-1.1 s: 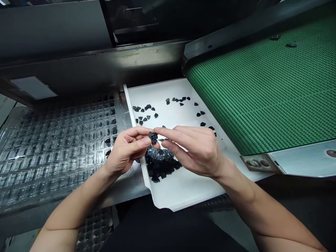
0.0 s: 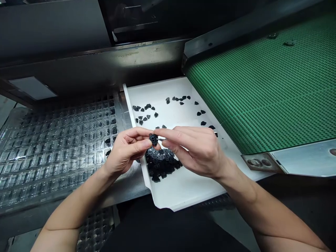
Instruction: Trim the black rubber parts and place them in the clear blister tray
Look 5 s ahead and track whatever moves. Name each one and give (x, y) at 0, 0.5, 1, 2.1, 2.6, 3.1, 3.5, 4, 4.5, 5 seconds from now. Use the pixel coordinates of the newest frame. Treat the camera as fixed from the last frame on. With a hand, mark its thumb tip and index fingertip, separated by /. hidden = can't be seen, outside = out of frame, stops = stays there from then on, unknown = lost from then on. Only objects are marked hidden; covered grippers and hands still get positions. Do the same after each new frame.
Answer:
small metal trimming knife: (162, 140) (162, 141) (174, 136) (166, 143) (164, 145) (168, 145) (163, 143) (148, 151) (145, 151) (164, 134)
black rubber part: (154, 140) (153, 139) (157, 142) (91, 101) (90, 101) hidden hidden hidden hidden hidden
black rubber part: hidden hidden hidden hidden hidden (124, 118) (148, 143) (139, 158) (137, 152) (147, 143)
left hand: (152, 142)/(155, 135) (153, 141)/(155, 134) (157, 144)/(161, 138) (94, 99)/(91, 100) (92, 92)/(90, 94) (110, 82)/(139, 97) (150, 110)/(171, 115) (135, 122)/(161, 132) (126, 123)/(152, 121) (147, 135)/(151, 142)
right hand: (164, 142)/(155, 132) (163, 143)/(155, 132) (163, 142)/(160, 129) (167, 140)/(159, 138) (166, 141)/(159, 140) (166, 140)/(159, 135) (153, 145)/(153, 138) (145, 151)/(142, 149) (144, 150)/(138, 150) (144, 140)/(149, 141)

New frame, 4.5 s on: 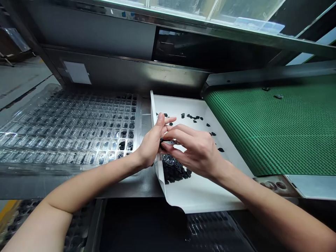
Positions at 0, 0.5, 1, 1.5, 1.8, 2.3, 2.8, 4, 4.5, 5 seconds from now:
small metal trimming knife: (171, 142) (198, 127) (197, 127) (195, 132) (195, 136) (199, 133) (194, 131) (186, 138) stops
black rubber part: (161, 142) (177, 134) stops
left hand: (167, 110)/(179, 120) (180, 126)/(177, 136) (180, 135)/(182, 135) (178, 135)/(178, 135) (180, 136)/(178, 138) (181, 139)/(182, 130) (180, 135)/(180, 129) (179, 136)/(176, 132) (179, 137)/(175, 132) (180, 139)/(176, 132)
right hand: (169, 141)/(164, 140) (178, 128)/(178, 133) (180, 127)/(180, 133) (197, 120)/(180, 121) (179, 136)/(176, 131) (181, 132)/(183, 136) (185, 130)/(181, 134) (183, 139)/(179, 129) (184, 140)/(180, 130) (186, 139)/(180, 130)

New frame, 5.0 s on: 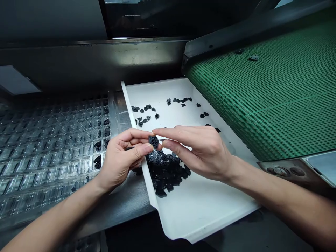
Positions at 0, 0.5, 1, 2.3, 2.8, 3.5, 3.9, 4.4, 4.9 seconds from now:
small metal trimming knife: (164, 141) (165, 141) (164, 141) (166, 134) (174, 138) (163, 155) (160, 157) (162, 156) (174, 149)
black rubber part: (153, 141) (153, 142) (153, 141) (154, 142) (155, 145) (73, 93) (79, 91) (84, 96) hidden
left hand: (156, 146)/(152, 136) (155, 144)/(153, 137) (155, 143)/(153, 136) (156, 145)/(154, 138) (157, 146)/(157, 140) (79, 88)/(76, 88) (89, 92)/(83, 89) (90, 94)/(86, 92) (111, 58)/(142, 84)
right hand: (166, 142)/(155, 132) (166, 143)/(156, 132) (165, 144)/(156, 133) (166, 139)/(157, 129) (167, 140)/(158, 130) (162, 151)/(150, 151) (162, 153)/(151, 154) (161, 153)/(151, 155) (164, 147)/(156, 143)

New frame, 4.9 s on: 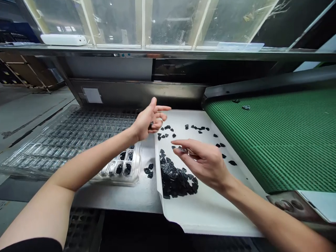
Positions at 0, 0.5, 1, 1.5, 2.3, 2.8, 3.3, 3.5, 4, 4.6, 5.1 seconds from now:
small metal trimming knife: (184, 151) (187, 153) (198, 147) (188, 149) (179, 144) (176, 151) stops
black rubber part: (151, 125) (162, 135) (178, 148) (171, 153) (168, 148) stops
left hand: (158, 94)/(170, 109) (188, 112)/(194, 122) (180, 136)/(186, 144) (172, 150)/(168, 151) (168, 147)/(170, 145) (169, 148)/(168, 146) stops
right hand: (177, 149)/(172, 144) (178, 149)/(176, 146) (180, 145)/(182, 148) (174, 149)/(174, 153) (179, 147)/(170, 139) (175, 152)/(169, 143) stops

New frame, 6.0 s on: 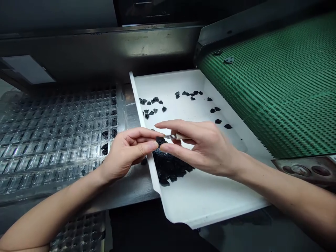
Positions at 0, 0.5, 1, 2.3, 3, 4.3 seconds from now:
small metal trimming knife: (173, 137) (172, 141) (169, 149) (185, 133) (183, 134) outside
black rubber part: (161, 141) (136, 119) (78, 90) hidden hidden hidden
black rubber part: hidden hidden hidden (158, 131) (172, 134) outside
black rubber part: (217, 52) (217, 52) (217, 52) hidden hidden (198, 66)
black rubber part: (229, 61) (229, 61) (229, 61) hidden hidden (199, 72)
left hand: (161, 142)/(162, 135) (134, 116)/(137, 112) (79, 81)/(76, 83) (134, 60)/(181, 81) (157, 90)/(190, 101) (207, 51)/(204, 60)
right hand: (163, 145)/(158, 127) (169, 139)/(157, 132) (168, 145)/(152, 140) (166, 136)/(166, 122) (164, 137)/(168, 137) outside

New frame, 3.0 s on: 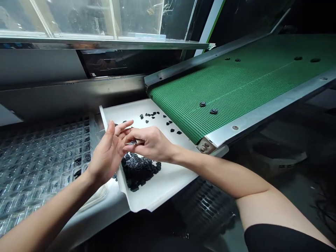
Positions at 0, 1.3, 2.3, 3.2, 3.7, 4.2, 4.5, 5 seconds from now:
small metal trimming knife: (136, 142) (243, 187) (230, 184) (224, 181) (218, 177) (216, 177) (217, 180) (218, 183)
black rubber part: (128, 143) (214, 183) (208, 188) (204, 189) (199, 188) (195, 186) (194, 188) (197, 190)
black rubber part: (203, 104) (203, 104) (205, 101) (167, 108) (150, 111) (159, 129) hidden hidden
black rubber part: (214, 111) (214, 111) (214, 111) (196, 99) (152, 110) (160, 129) (163, 138) (166, 139)
left hand: (110, 118)/(134, 121) (150, 90)/(151, 95) (210, 104)/(204, 105) (199, 101)/(200, 104) (158, 102)/(153, 108) (161, 134)/(159, 135) (162, 142)/(163, 139) (153, 145)/(149, 141)
right hand: (124, 146)/(127, 146) (219, 181)/(220, 182) (213, 186)/(210, 186) (207, 185)/(206, 185) (203, 185)/(202, 183) (197, 183)/(198, 182) (197, 186)/(198, 183) (199, 189)/(200, 185)

